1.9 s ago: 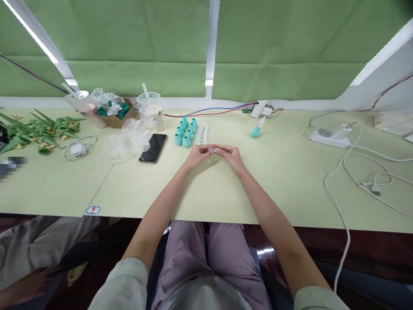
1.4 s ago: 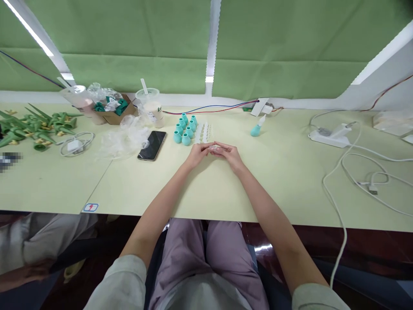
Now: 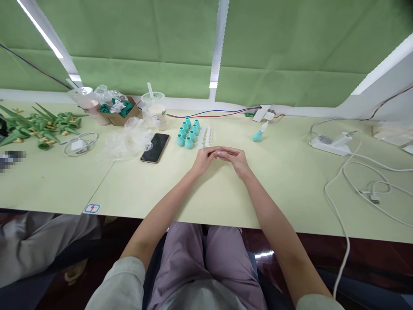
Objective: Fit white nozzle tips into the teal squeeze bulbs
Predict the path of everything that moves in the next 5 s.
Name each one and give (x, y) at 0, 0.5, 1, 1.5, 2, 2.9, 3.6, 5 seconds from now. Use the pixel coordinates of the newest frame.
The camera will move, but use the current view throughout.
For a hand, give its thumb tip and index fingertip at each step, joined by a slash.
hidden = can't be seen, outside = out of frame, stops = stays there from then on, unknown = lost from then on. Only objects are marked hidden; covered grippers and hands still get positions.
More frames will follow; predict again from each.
teal squeeze bulb: (188, 143) (188, 143) (188, 141) (188, 140) (211, 150) (214, 156) (214, 156) (231, 150)
white nozzle tip with clear cap: (219, 153) (219, 152) (227, 147) (231, 148) (226, 147) (224, 155) (223, 155) (241, 145)
left hand: (219, 151)/(223, 150) (218, 152)/(223, 149) (204, 143)/(200, 131) (193, 140)/(191, 136) (215, 151)/(215, 145) (218, 158)/(218, 154) (219, 161)/(219, 149) (184, 134)/(183, 129)
right hand: (221, 153)/(219, 148) (222, 152)/(218, 147) (229, 145)/(227, 142) (231, 145)/(229, 144) (229, 146)/(227, 142) (221, 156)/(220, 154) (220, 156)/(227, 151) (230, 147)/(231, 145)

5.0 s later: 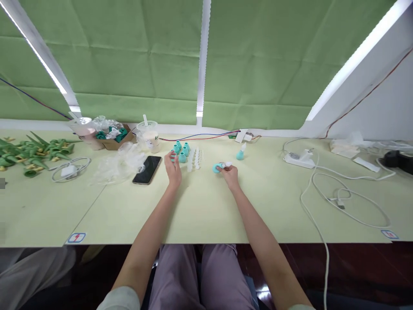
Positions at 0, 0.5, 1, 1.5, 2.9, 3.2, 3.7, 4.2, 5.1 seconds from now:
black smartphone: (147, 170) (145, 173) (146, 172) (148, 173) (149, 191) stops
white nozzle tip with clear cap: (226, 164) (227, 165) (221, 166) (220, 165) stops
left hand: (176, 157)/(175, 152) (158, 164)/(150, 158) (157, 168)/(143, 163) (158, 171)/(146, 167) (150, 194)/(148, 185) (151, 194)/(149, 185) (154, 178)/(155, 172) (150, 177)/(153, 174) (155, 190)/(140, 179)

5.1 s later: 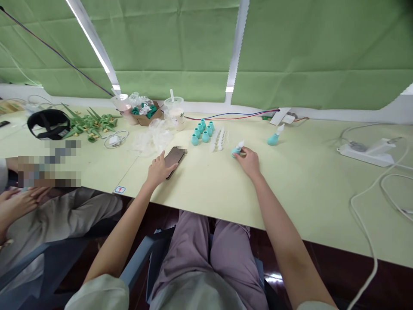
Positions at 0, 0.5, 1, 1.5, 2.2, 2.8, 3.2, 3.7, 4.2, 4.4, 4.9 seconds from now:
black smartphone: (171, 162) (170, 158) (170, 143) stops
teal squeeze bulb: (236, 152) (236, 152) (234, 151) (235, 151) (284, 126) (274, 124) stops
white nozzle tip with clear cap: (241, 145) (241, 145) (239, 143) (240, 145) (295, 116) (285, 115) (284, 114) (279, 114) stops
teal squeeze bulb with white nozzle: (274, 139) (274, 139) (274, 139) (274, 139) (274, 139) (274, 139) (274, 139) (272, 137) (278, 129) stops
left hand: (176, 163)/(164, 151) (180, 158)/(170, 145) (180, 143)/(170, 135) (179, 142)/(169, 134) (181, 135)/(183, 132) stops
right hand: (234, 154)/(236, 149) (234, 154)/(236, 149) (232, 155)/(235, 147) (233, 154)/(236, 145) (281, 128)/(285, 123) (274, 126)/(276, 121) (272, 129)/(277, 119) (270, 145)/(279, 132) (275, 133)/(281, 129) (274, 132)/(279, 129) (269, 136)/(273, 133)

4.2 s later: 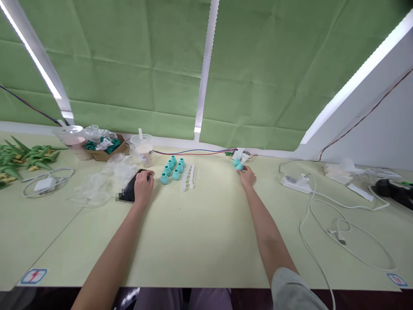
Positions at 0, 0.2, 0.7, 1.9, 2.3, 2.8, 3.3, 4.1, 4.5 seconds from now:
left hand: (151, 176)/(154, 173) (151, 176)/(154, 174) (152, 177)/(155, 174) (183, 186)/(184, 178) (187, 184)/(188, 179) (183, 182)/(185, 179) (193, 191)/(194, 188) stops
right hand: (239, 170)/(242, 167) (238, 169)/(241, 166) (234, 174)/(237, 171) (192, 183)/(194, 180) (198, 181)/(195, 180) (201, 180)/(200, 178) (203, 185)/(201, 184) (196, 190)/(194, 191) (194, 191)/(193, 191)

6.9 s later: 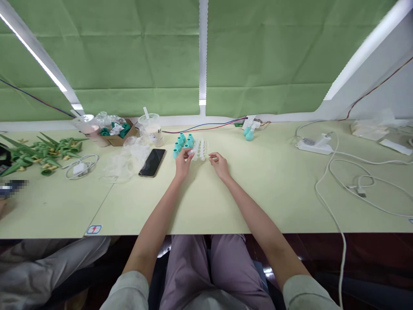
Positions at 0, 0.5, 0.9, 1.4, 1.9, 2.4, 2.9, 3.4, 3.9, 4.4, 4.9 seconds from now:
clear plastic cap: (192, 153) (191, 154) (195, 156) (197, 165) (197, 165) (202, 167) stops
white nozzle tip: (203, 158) (201, 158) (209, 159) (218, 156) (215, 157) (215, 157) (212, 158) (197, 157) (195, 156) stops
left hand: (194, 153)/(193, 151) (194, 154)/(193, 151) (198, 157)/(197, 153) (195, 167)/(198, 164) (195, 168)/(199, 163) (205, 170)/(204, 166) (207, 165)/(206, 156) (202, 157)/(202, 154) (199, 157)/(197, 151) (199, 159)/(196, 156) (200, 159)/(198, 156)
right hand: (209, 158)/(209, 156) (204, 160)/(201, 156) (210, 158)/(210, 158) (220, 156)/(219, 155) (219, 157)/(218, 156) (218, 157)/(217, 156) (214, 158)/(213, 158) (206, 157)/(205, 157) (206, 153)/(204, 151) (205, 153)/(204, 153) (208, 156)/(206, 154)

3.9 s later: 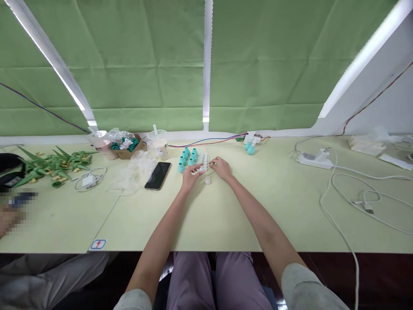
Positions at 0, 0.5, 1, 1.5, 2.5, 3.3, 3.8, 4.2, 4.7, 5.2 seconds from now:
white nozzle tip: (202, 170) (201, 170) (202, 171) (206, 174) (211, 175) (213, 177) (213, 177) (213, 180) (215, 175) (218, 178)
thin clear plastic tube: (210, 164) (210, 164) (211, 167) (215, 170) (214, 174) (215, 176) hidden hidden hidden hidden
left hand: (204, 171)/(202, 165) (205, 172)/(201, 169) (206, 172)/(203, 170) (209, 175)/(208, 172) (213, 176)/(214, 174) (215, 177)/(215, 175) (215, 178)/(216, 173) (216, 179)/(217, 174) (215, 176)/(215, 170) (219, 178)/(219, 172)
right hand: (211, 166)/(209, 165) (209, 167)/(209, 167) (212, 169)/(210, 168) (215, 171)/(216, 169) (214, 175)/(213, 175) (215, 176)/(215, 176) (216, 177)/(214, 175) (216, 179)/(215, 176) (220, 172)/(217, 169) (220, 175)/(217, 174)

